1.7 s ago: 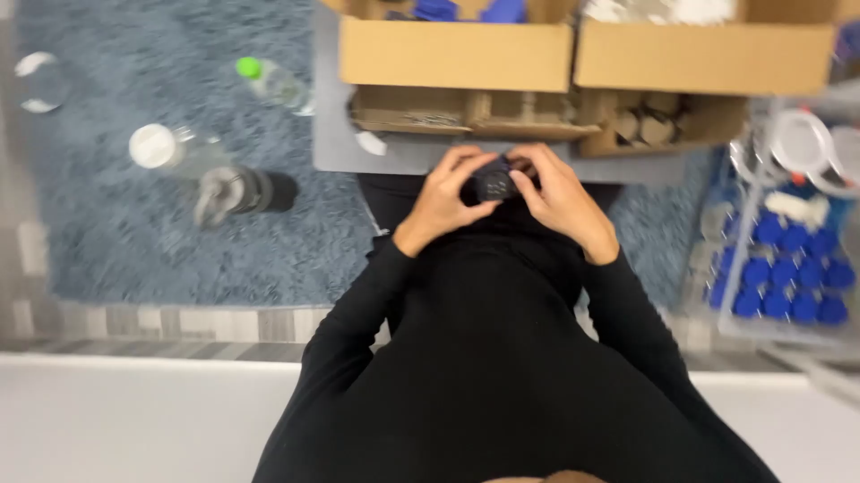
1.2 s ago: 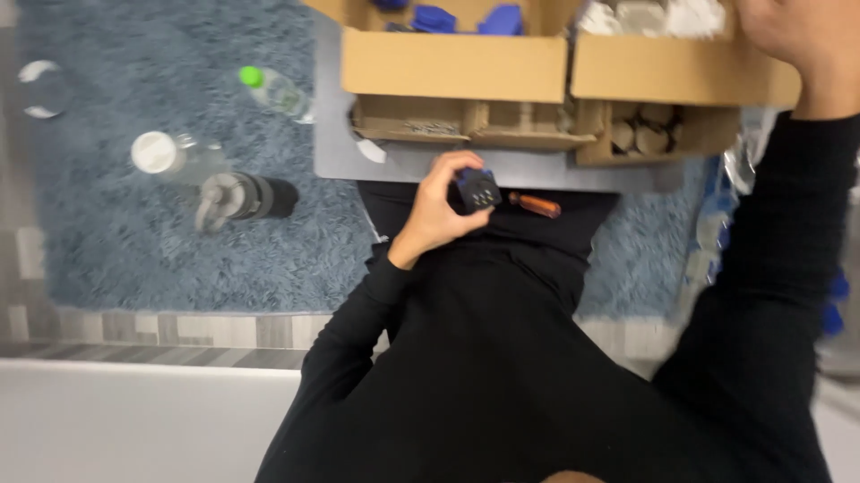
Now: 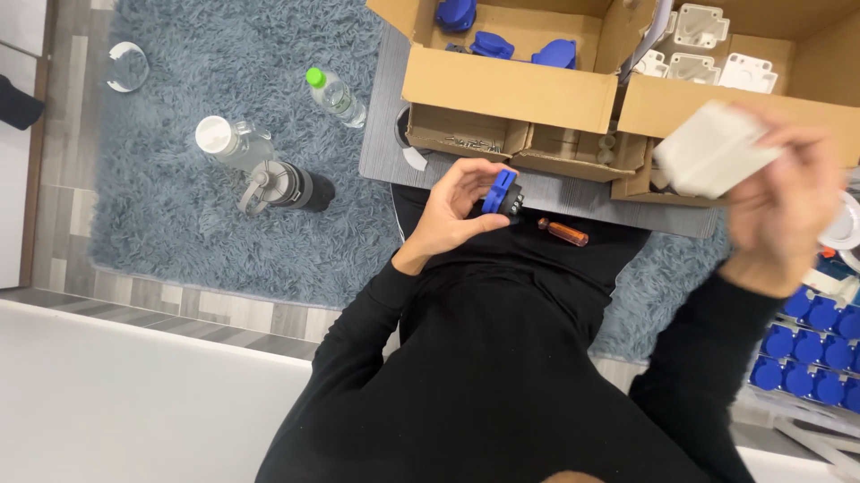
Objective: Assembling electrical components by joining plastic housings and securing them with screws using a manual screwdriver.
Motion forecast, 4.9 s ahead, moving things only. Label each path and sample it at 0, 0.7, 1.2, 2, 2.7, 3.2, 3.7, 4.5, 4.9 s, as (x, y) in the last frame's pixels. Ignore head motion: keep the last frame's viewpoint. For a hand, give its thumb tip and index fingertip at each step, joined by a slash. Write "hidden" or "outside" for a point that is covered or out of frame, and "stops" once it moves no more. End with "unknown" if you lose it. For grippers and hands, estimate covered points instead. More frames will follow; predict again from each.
blue socket cover with black insert: (503, 196) (522, 222) (522, 222) (499, 217) (499, 205) (499, 204) (502, 203) (488, 209) (490, 208)
white plastic housing: (714, 149) (531, 226) (537, 224) (512, 202) (504, 191) (505, 190) (507, 190) (501, 196) (500, 194)
left hand: (502, 227)/(495, 172) (529, 251)/(529, 206) (529, 247)/(533, 205) (517, 226)/(518, 176) (518, 215)/(510, 176) (518, 207)/(511, 178) (520, 212)/(510, 177) (506, 209)/(504, 181) (512, 216)/(505, 182)
right hand: (775, 152)/(778, 142) (523, 255)/(552, 191) (522, 242)/(547, 192) (508, 245)/(520, 193) (534, 137)/(540, 152) (525, 137)/(534, 156) (527, 130)/(530, 140) (533, 208)/(528, 195) (530, 209)/(530, 196)

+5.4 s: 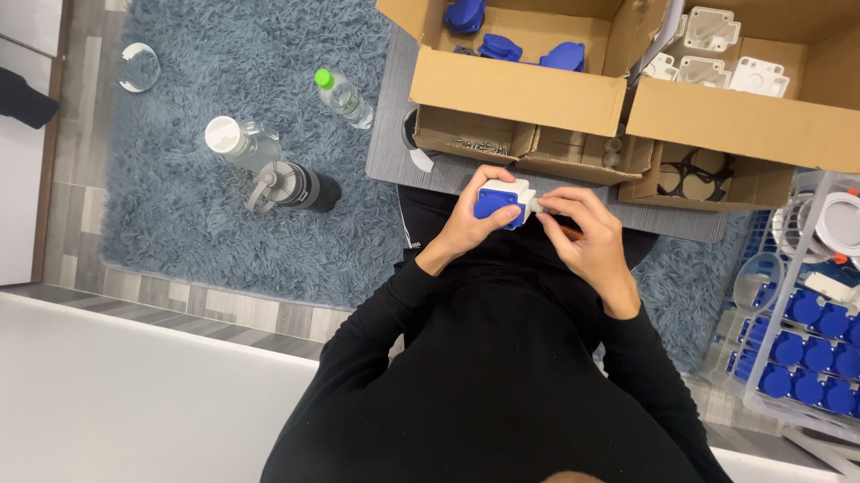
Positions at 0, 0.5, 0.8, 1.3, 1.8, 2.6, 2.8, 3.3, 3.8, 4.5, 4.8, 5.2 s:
blue socket cover with black insert: (499, 208) (505, 211) (513, 222) (523, 237) (526, 240) (530, 255) (527, 257) (526, 211) (533, 195) (536, 189) stops
white plastic housing: (509, 195) (514, 196) (517, 203) (526, 215) (529, 219) (533, 232) (532, 237) (523, 212) (530, 197) stops
orange-handled screwdriver: (560, 229) (560, 229) (560, 229) (560, 229) (560, 229) (560, 229) (560, 229) (553, 235) (548, 239) (690, 194) (554, 141) (522, 115)
left hand: (520, 212)/(513, 181) (529, 221)/(519, 185) (536, 232)/(518, 191) (546, 248)/(529, 204) (548, 250)/(533, 208) (548, 265)/(541, 222) (545, 270)/(541, 225) (538, 236)/(531, 186) (547, 221)/(534, 168) (545, 218)/(531, 170) (545, 218)/(532, 168) (541, 217)/(521, 161)
right hand: (541, 210)/(540, 201) (538, 212)/(541, 203) (541, 208)/(540, 204) (556, 210)/(543, 220) (558, 212)/(541, 229) (558, 214)/(536, 235) (560, 216)/(532, 229) (541, 254)/(543, 241) (561, 250)/(564, 230) (799, 232)/(828, 205) (621, 162)/(647, 155) (571, 143)/(594, 126)

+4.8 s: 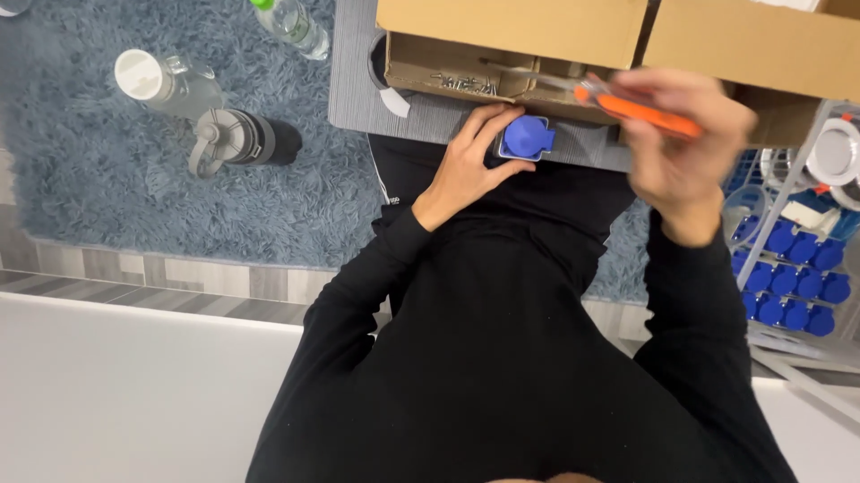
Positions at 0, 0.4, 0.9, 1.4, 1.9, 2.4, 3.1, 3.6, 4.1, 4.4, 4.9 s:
orange-handled screwdriver: (598, 98) (563, 74) (637, 89) (674, 98) (716, 91) (711, 99) (729, 102) (722, 105) (702, 82) (668, 75) (657, 69)
small metal screw: hidden hidden (473, 70) (475, 66) (474, 64) (476, 70) (509, 116) (535, 120) (566, 124) (563, 118) (551, 120)
left hand: (534, 168)/(520, 110) (530, 169)/(508, 102) (474, 88)/(467, 48) (468, 77)/(472, 55) (473, 84)/(466, 64) (467, 80)/(463, 64) (498, 126)/(498, 116) (552, 170)/(553, 136) (543, 161)/(539, 138) (538, 155)/(535, 134) (534, 156)/(531, 135)
right hand: (632, 104)/(668, 94) (571, 80)/(603, 58) (675, 88)/(710, 75) (729, 93)/(764, 78) (779, 97)/(814, 71) (771, 105)/(807, 77) (750, 98)/outside (740, 87)/(836, 26) (676, 59)/(769, 8) (650, 73)/outside (592, 52)/outside

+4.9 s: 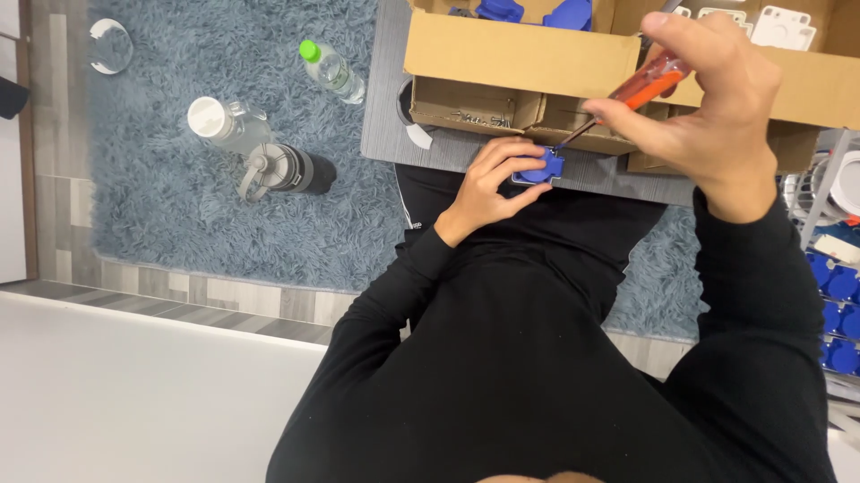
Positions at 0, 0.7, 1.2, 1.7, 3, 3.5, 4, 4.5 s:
orange-handled screwdriver: (621, 102) (612, 115) (617, 129) (598, 124) (605, 113) (598, 120) (595, 117) (590, 120)
right hand: (590, 93)/(654, 22) (648, 126)/(633, 41) (578, 112)/(640, 62) (626, 137)/(610, 58) (559, 103)/(609, 42) (604, 136)/(590, 61) (576, 113)/(590, 45) (580, 124)/(590, 57)

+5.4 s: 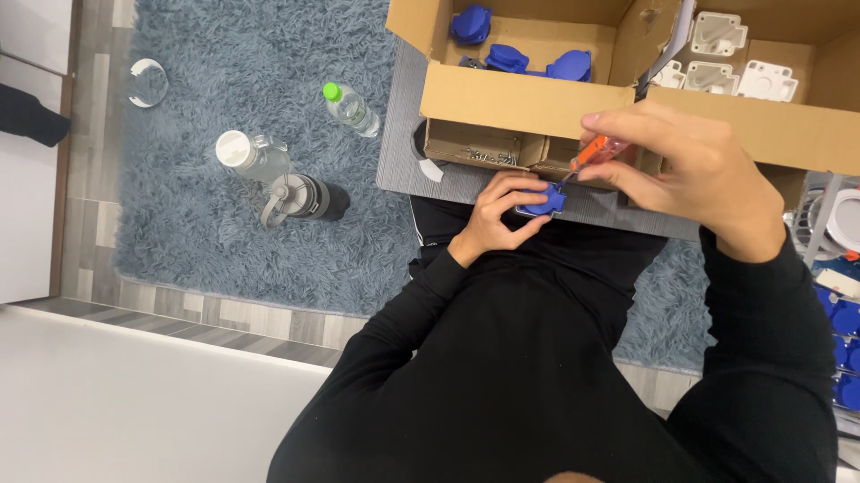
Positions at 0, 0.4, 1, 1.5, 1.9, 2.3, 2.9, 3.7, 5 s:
orange-handled screwdriver: (583, 158) (624, 151) (562, 147) (573, 152) (623, 151) (650, 152) (675, 167) (703, 204) (658, 184)
small metal screw: hidden hidden hidden hidden hidden (508, 138) (514, 156) (553, 214) (574, 195)
left hand: (545, 217)/(544, 200) (544, 217)/(543, 200) (548, 215)/(552, 199) (533, 197)/(534, 180) (504, 156)/(499, 122) (502, 148)/(507, 130) (511, 165)/(505, 152) (551, 227)/(548, 214) (557, 218)/(558, 189)
right hand: (590, 171)/(592, 121) (641, 156)/(701, 107) (570, 152)/(603, 136) (585, 155)/(618, 136) (660, 158)/(719, 149) (702, 158)/(764, 149) (734, 173)/(804, 158) (753, 207)/(758, 165) (682, 189)/(757, 152)

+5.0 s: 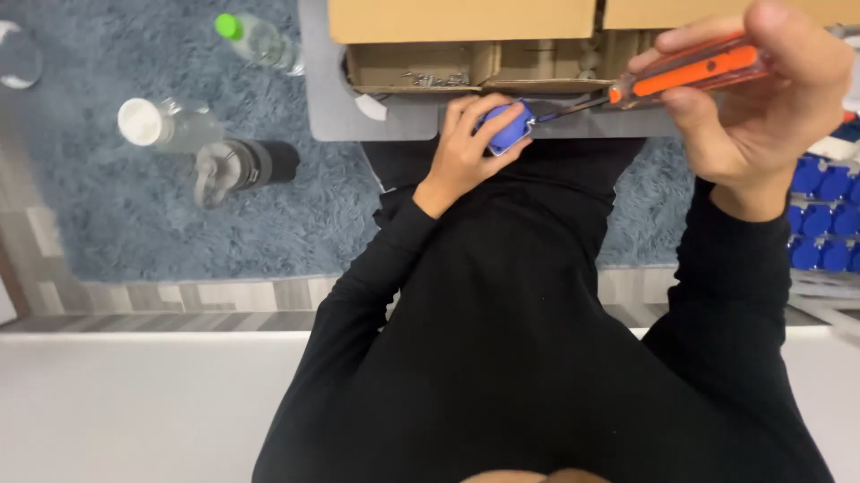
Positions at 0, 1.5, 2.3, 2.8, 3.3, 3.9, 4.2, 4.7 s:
orange-handled screwdriver: (632, 91) (579, 100) (580, 95) (567, 102) (574, 99) (574, 98) (571, 103) (567, 95)
left hand: (526, 144)/(520, 111) (524, 134)/(508, 99) stops
right hand: (661, 92)/(756, 28) (591, 94)/(604, 19) (546, 79)/(599, 12) (593, 117)/(584, 31) (571, 90)/(573, 22) (552, 90)/(580, 23) (551, 106)/(577, 26) (580, 110)/(578, 31)

